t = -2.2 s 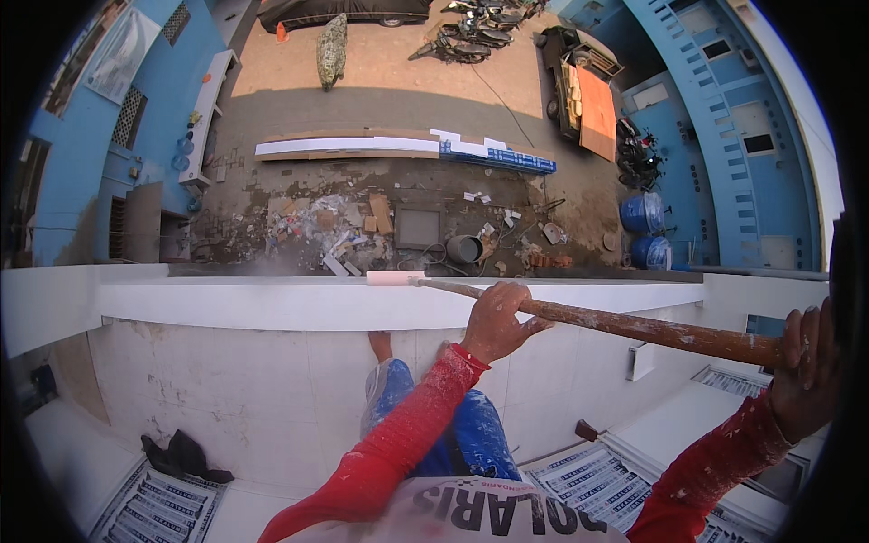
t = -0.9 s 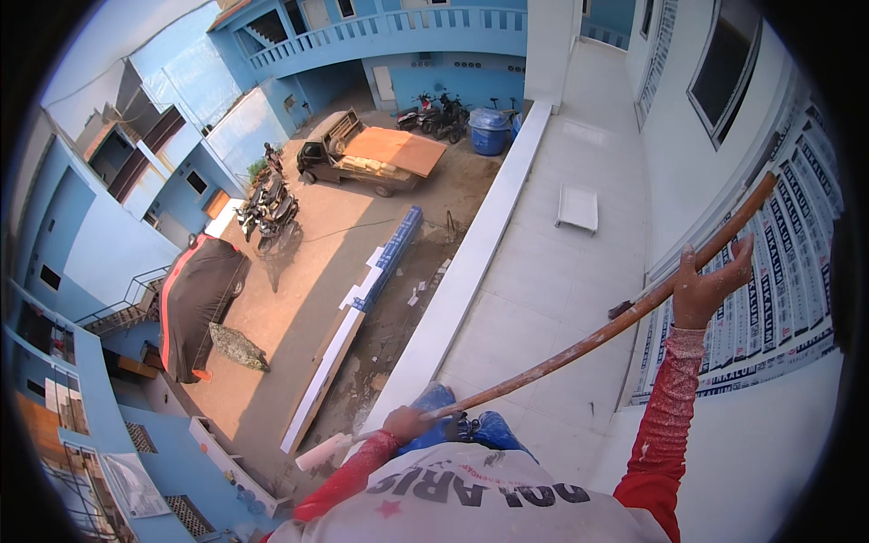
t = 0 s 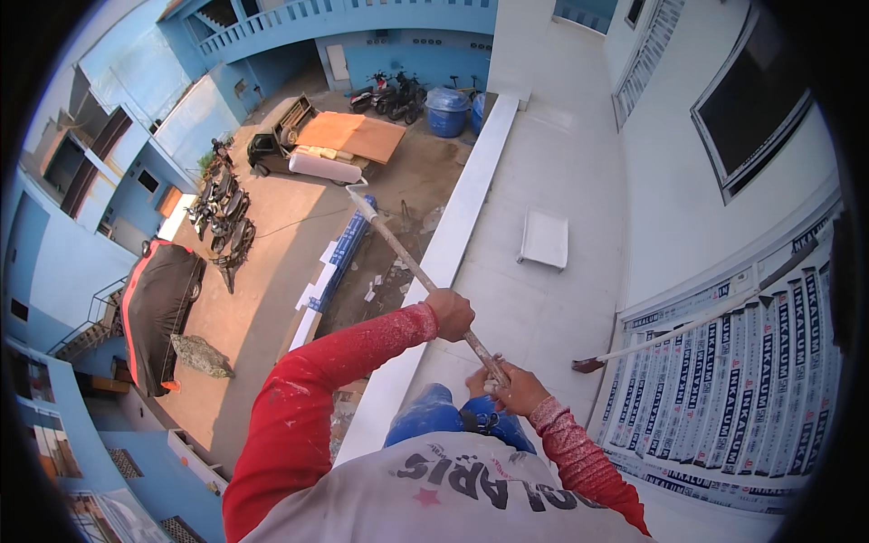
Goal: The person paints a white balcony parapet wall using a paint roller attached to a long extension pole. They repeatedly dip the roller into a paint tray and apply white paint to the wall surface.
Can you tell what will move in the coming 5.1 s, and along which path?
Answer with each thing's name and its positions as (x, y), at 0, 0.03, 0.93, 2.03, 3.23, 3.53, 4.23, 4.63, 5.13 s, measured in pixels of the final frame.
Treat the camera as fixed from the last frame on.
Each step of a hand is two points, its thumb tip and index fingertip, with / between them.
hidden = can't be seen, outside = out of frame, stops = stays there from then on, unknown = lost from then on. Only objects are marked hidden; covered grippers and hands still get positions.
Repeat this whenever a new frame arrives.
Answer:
paint roller on wooden extension pole: (414, 267) (428, 258) (586, 275) (582, 257) (580, 222) (579, 217) (579, 196) (581, 187) (581, 175)
white paint tray: (545, 239) (545, 239) (545, 239) (550, 227) (548, 218) (548, 216) (550, 195) (550, 188) (548, 174)
left hand: (459, 336)/(449, 327) (473, 328)/(464, 319) (439, 290)/(426, 289) (470, 224)/(463, 232) (457, 204)/(452, 214) (451, 240)/(443, 250) (463, 190)/(457, 200) (470, 193)/(464, 203) (474, 173)/(469, 183)
right hand: (493, 394)/(500, 384) (491, 374)/(496, 370) (591, 322)/(593, 333) (595, 299)/(595, 305) (597, 247)/(596, 255) (600, 243)/(599, 252) (596, 219)/(595, 226) (602, 208)/(602, 214) (607, 189)/(608, 198)

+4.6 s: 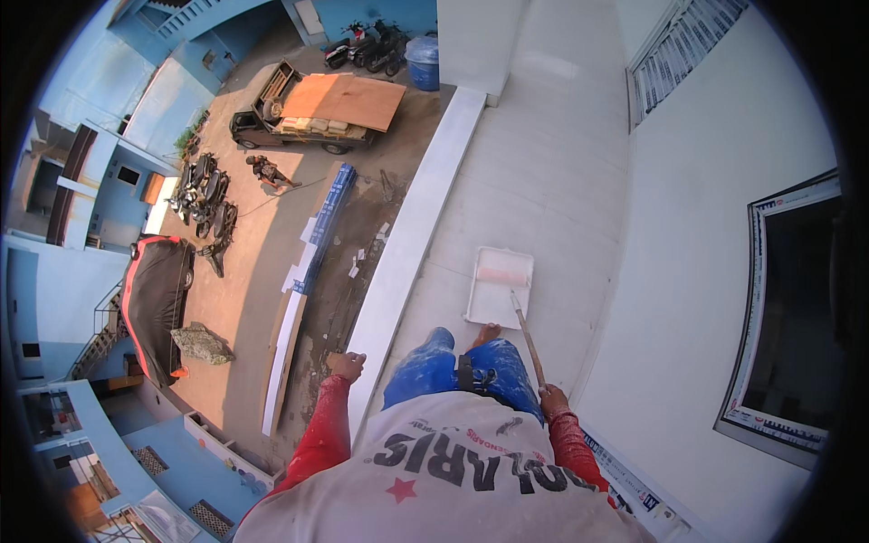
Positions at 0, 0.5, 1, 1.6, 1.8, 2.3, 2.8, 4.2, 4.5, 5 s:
paint roller on wooden extension pole: (527, 334) (533, 313) (536, 284) (539, 233) (544, 231) (542, 208) (540, 170) (547, 165) (551, 162) (551, 154)
white paint tray: (500, 288) (495, 267) (503, 229) (508, 202) (509, 199) (506, 180) (509, 154) (523, 130) stops
left hand: (364, 354)/(362, 359) (373, 316)/(369, 325) (369, 259)/(365, 265) (367, 220)/(367, 229) (373, 257)/(371, 269) (378, 220)/(376, 232) (394, 167)/(392, 178) (391, 171)/(385, 181) (376, 179)/(371, 190) (398, 157)/(392, 166)
right hand: (541, 385)/(543, 383) (554, 368)/(557, 368) (553, 331)/(555, 333) (559, 281)/(559, 284) (568, 279)/(568, 282) (570, 246)/(573, 252) (562, 206)/(564, 213) (558, 200)/(560, 201) (569, 201)/(571, 207) (565, 188)/(565, 194)

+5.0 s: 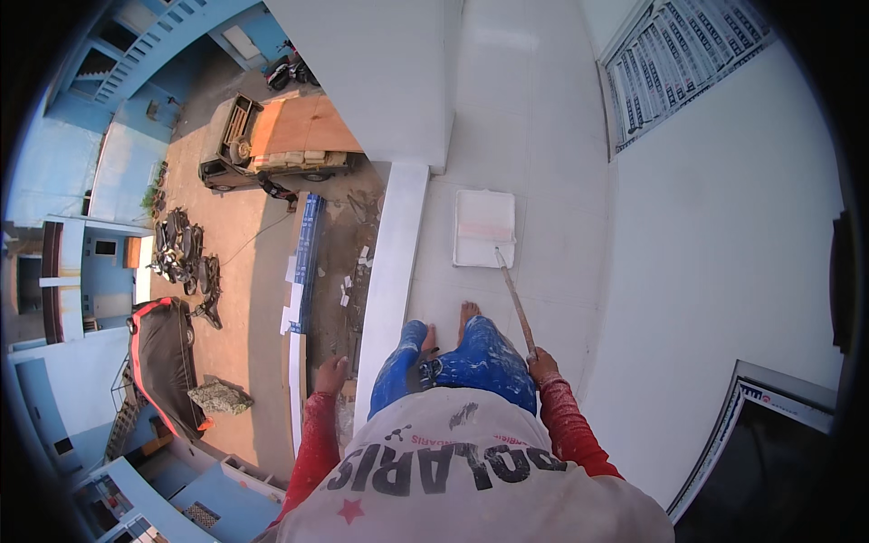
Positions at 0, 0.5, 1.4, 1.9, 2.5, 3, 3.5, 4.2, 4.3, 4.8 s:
paint roller on wooden extension pole: (516, 299) (511, 282) (514, 296) (516, 301) (516, 305) (521, 301) (513, 279) (517, 300) (518, 311) (515, 289)
left hand: (345, 357)/(343, 360) (359, 366)/(356, 368) (341, 370)/(337, 368) (335, 381)/(325, 375) (346, 383)/(340, 380) (347, 383)/(345, 382) (349, 369)/(348, 368) (335, 391)/(336, 391) (333, 406)/(335, 408) (358, 388)/(360, 392)
right hand: (529, 354)/(531, 353) (525, 335)/(526, 334) (529, 350)/(530, 350) (535, 359)/(536, 356) (535, 360)/(537, 359) (536, 359)/(538, 355) (523, 327)/(525, 324) (531, 354)/(535, 350) (534, 369)/(536, 368) (526, 345)/(531, 342)

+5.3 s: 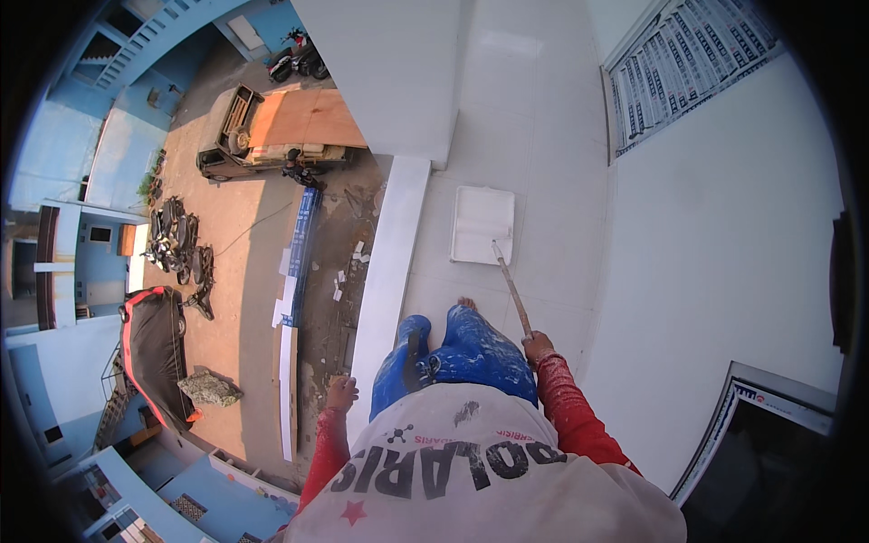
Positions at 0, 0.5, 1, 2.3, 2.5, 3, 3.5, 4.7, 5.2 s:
paint roller on wooden extension pole: (513, 289) (516, 303) (516, 311) (526, 295) (519, 301) (515, 327) (437, 359) outside outside
left hand: (353, 377)/(355, 380) (350, 385)/(352, 389) (330, 363)/(332, 364) (357, 392)/(358, 394) (359, 397)/(361, 401) (351, 408)/(353, 411) (407, 403)/(401, 396) (270, 512)/(276, 511) (274, 525)/(278, 523)
right hand: (524, 338)/(526, 338) (528, 354)/(532, 352) (530, 365)/(531, 363) (541, 353)/(544, 356) (538, 358)/(540, 362) (543, 393)/(538, 389) (522, 420)/(508, 410) outside outside

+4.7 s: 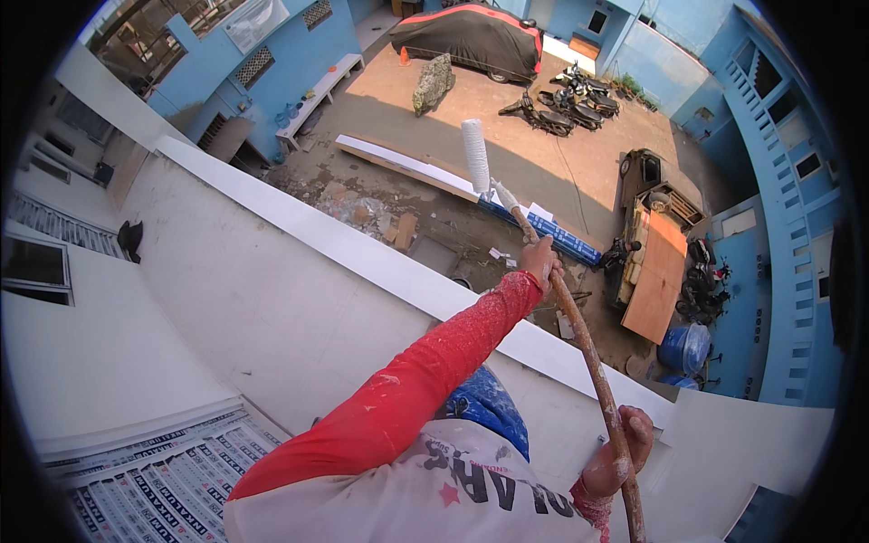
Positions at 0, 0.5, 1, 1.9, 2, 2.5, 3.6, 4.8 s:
paint roller on wooden extension pole: (577, 323) (519, 214) (369, 118) (334, 156) (336, 158) (373, 183) (377, 212) (410, 188)
left hand: (549, 234)/(546, 244) (479, 193)/(487, 207) (266, 326)/(262, 334) (338, 231)/(341, 215) (353, 223)/(355, 202) (396, 210)/(391, 208) (393, 233)/(389, 235) (403, 193)/(400, 192)
right hand: (623, 458)/(635, 422) (629, 228)/(598, 223) (409, 71)/(402, 80) (331, 153)/(339, 161) (332, 155)/(340, 164) (360, 134)/(362, 141) (360, 173)/(364, 183) unknown

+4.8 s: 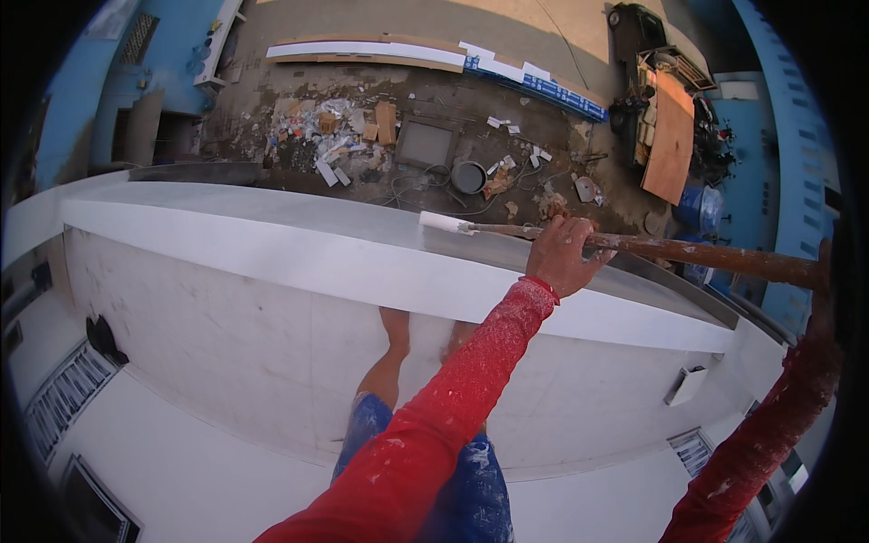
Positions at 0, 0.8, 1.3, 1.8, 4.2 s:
paint roller on wooden extension pole: (618, 243) (759, 377) (744, 406) (654, 316) (730, 349)

